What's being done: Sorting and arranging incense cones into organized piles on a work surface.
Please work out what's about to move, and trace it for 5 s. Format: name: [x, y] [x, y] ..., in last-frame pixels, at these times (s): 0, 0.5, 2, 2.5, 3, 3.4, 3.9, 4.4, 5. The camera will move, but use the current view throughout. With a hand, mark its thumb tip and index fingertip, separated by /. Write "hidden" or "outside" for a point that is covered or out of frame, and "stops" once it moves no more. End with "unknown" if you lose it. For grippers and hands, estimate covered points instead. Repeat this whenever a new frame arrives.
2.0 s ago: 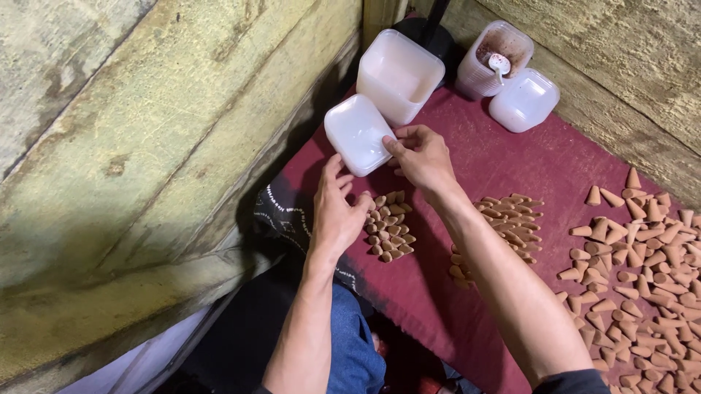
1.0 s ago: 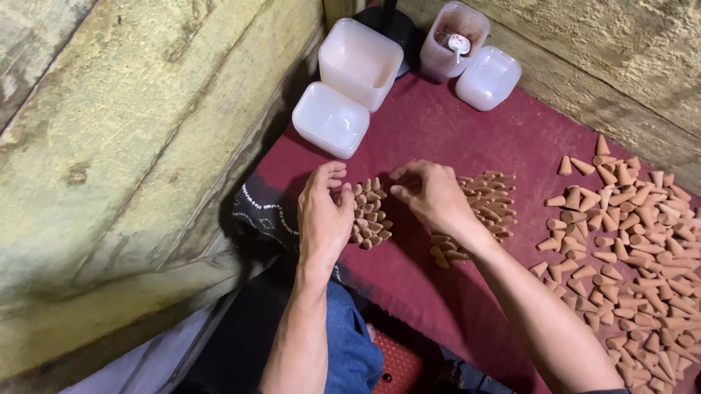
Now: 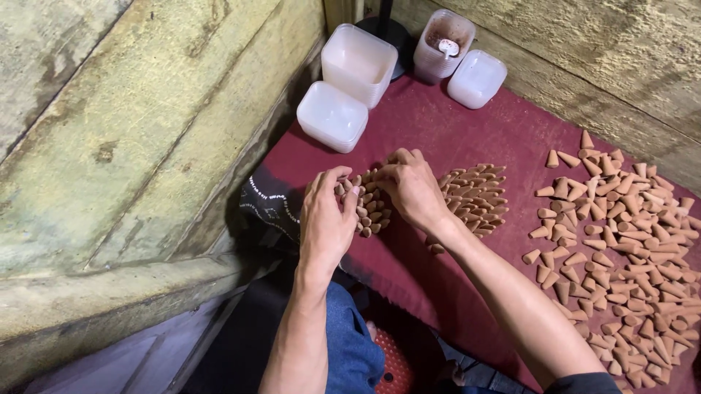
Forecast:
brown incense cone: hidden hidden hidden hidden hidden hidden [530, 262] [387, 237] [398, 208]
left hand: [354, 188]/[350, 171] [354, 188]/[350, 171] [569, 262]/[577, 248] [581, 204]/[594, 198] [568, 195]/[574, 190] [595, 216]/[610, 202] [437, 281]/[445, 275] [358, 275]/[365, 271] [372, 265]/[377, 254]
right hand: [381, 186]/[378, 182] [377, 187]/[376, 184] [626, 261]/[634, 251] [611, 231]/[610, 228] [607, 236]/[619, 233] [611, 243]/[612, 241] [526, 273]/[522, 253] [389, 242]/[386, 235] [401, 214]/[403, 205]

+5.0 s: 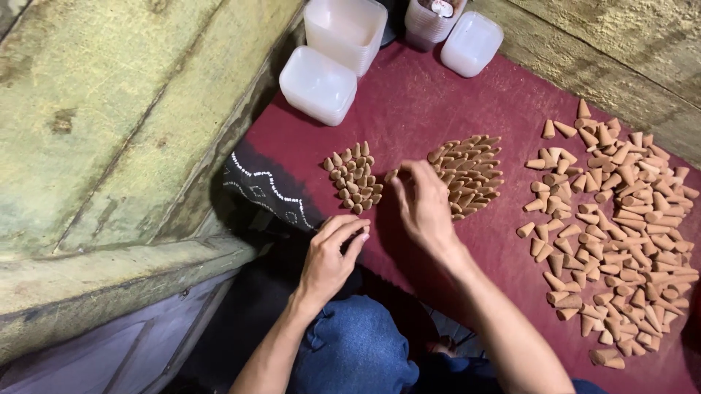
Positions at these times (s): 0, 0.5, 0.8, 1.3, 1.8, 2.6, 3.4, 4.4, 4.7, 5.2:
brown incense cone: [391, 175] [380, 166] [376, 165] [376, 167] hidden hidden hidden hidden hidden hidden
brown incense cone: hidden hidden hidden hidden [374, 227] [365, 215] stops
left hand: [365, 234]/[370, 222] [368, 232]/[369, 221] [369, 231]/[369, 222] [371, 232]/[370, 223] [371, 233]/[376, 220] [364, 227]/[357, 221] [362, 220]/[358, 218] [362, 228]/[354, 221] [364, 232]/[353, 220] [362, 236]/[352, 222]
right hand: [394, 182]/[396, 172] [384, 174]/[381, 167] [382, 176]/[379, 170] [378, 176]/[378, 164] [373, 233]/[376, 221] [369, 220]/[367, 214] [369, 217]/[370, 213] [379, 227]/[385, 218] [375, 223]/[380, 214] [373, 222]/[379, 215]

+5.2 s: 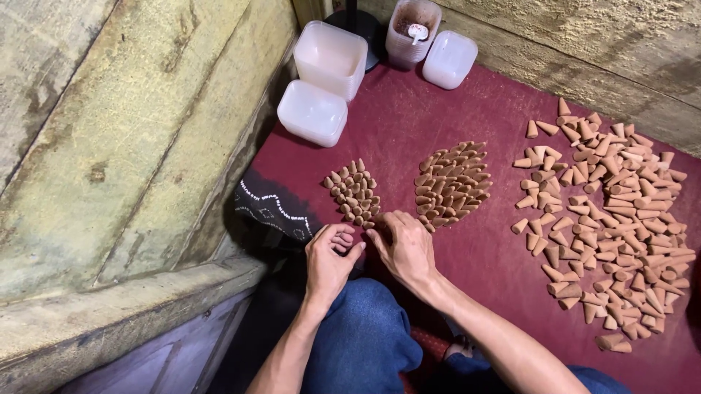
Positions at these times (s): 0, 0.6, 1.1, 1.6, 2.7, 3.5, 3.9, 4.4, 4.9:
brown incense cone: hidden hidden hidden hidden hidden hidden [682, 300] outside [489, 230]
left hand: [363, 245]/[353, 233] [378, 249]/[367, 236] [521, 273]/[523, 255] [566, 286]/[574, 269] [601, 306]/[597, 289] [606, 301]/[615, 290] [612, 304]/[608, 302] [612, 290]/[624, 278] [427, 200]/[425, 188]
right hand: [372, 232]/[377, 225] [439, 255]/[443, 242] [607, 267]/[615, 250] [616, 291]/[619, 276] [639, 306]/[631, 297] [669, 294]/[664, 293] [669, 300]/[674, 292] [697, 290]/outside [494, 236]/[487, 226]

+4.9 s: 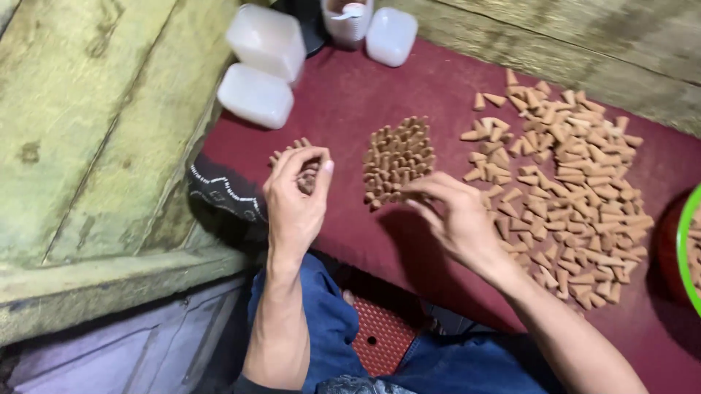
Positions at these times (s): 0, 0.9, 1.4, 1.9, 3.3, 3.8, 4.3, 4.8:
brown incense cone: [403, 195] [323, 166] [323, 164] [324, 165] [322, 166] hidden hidden hidden
brown incense cone: hidden hidden hidden hidden hidden [306, 169] [323, 175] [326, 175]
left hand: [332, 165]/[330, 154] [287, 166]/[283, 158] [291, 166]/[287, 158] [292, 166]/[288, 158] [295, 169]/[291, 160] [308, 174]/[309, 164] [299, 165]/[295, 154] [299, 168]/[293, 156]
right hand: [409, 201]/[400, 191] [326, 174]/[325, 170] [327, 175]/[323, 166] [330, 174]/[323, 169] [328, 176]/[323, 167] [310, 172]/[308, 160] [325, 179]/[325, 172] [329, 182]/[327, 176]

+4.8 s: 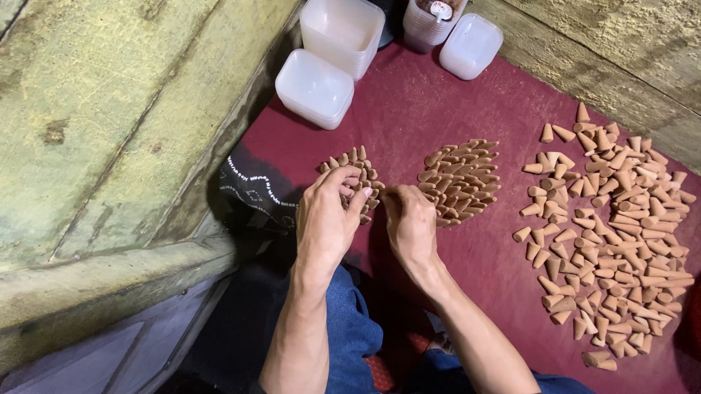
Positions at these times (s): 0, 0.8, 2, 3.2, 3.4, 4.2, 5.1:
left hand: [370, 190]/[363, 173] [370, 188]/[365, 171] [373, 187]/[368, 171] [432, 205]/[429, 188] [489, 232]/[493, 213] [592, 324]/[600, 322] [569, 303]/[577, 296]
right hand: [383, 200]/[382, 194] [385, 204]/[387, 195] [378, 206]/[376, 200] [454, 242]/[457, 229] [533, 264]/[538, 248] [590, 338]/[597, 332] [657, 336]/[666, 336]

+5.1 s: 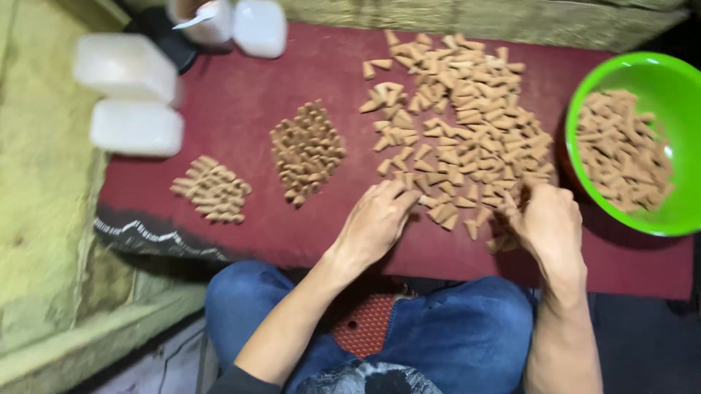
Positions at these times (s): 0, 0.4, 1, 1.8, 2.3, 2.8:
brown incense cone: hidden [327, 203] [241, 198] [236, 195] [248, 190] [233, 190]
pale tan incense cone: [426, 201] [238, 209] [180, 233] [189, 228] [191, 229] [195, 231]
left hand: [411, 208]/[418, 199] [242, 215]/[242, 207] [183, 239]/[177, 234] [191, 236]/[187, 230] [196, 234]/[191, 231] [199, 239]/[194, 233]
right hand: [505, 201]/[515, 198] [325, 209]/[320, 200] [249, 202]/[238, 199] [243, 200]/[233, 201] [258, 194]/[250, 187] [237, 190]/[235, 189]

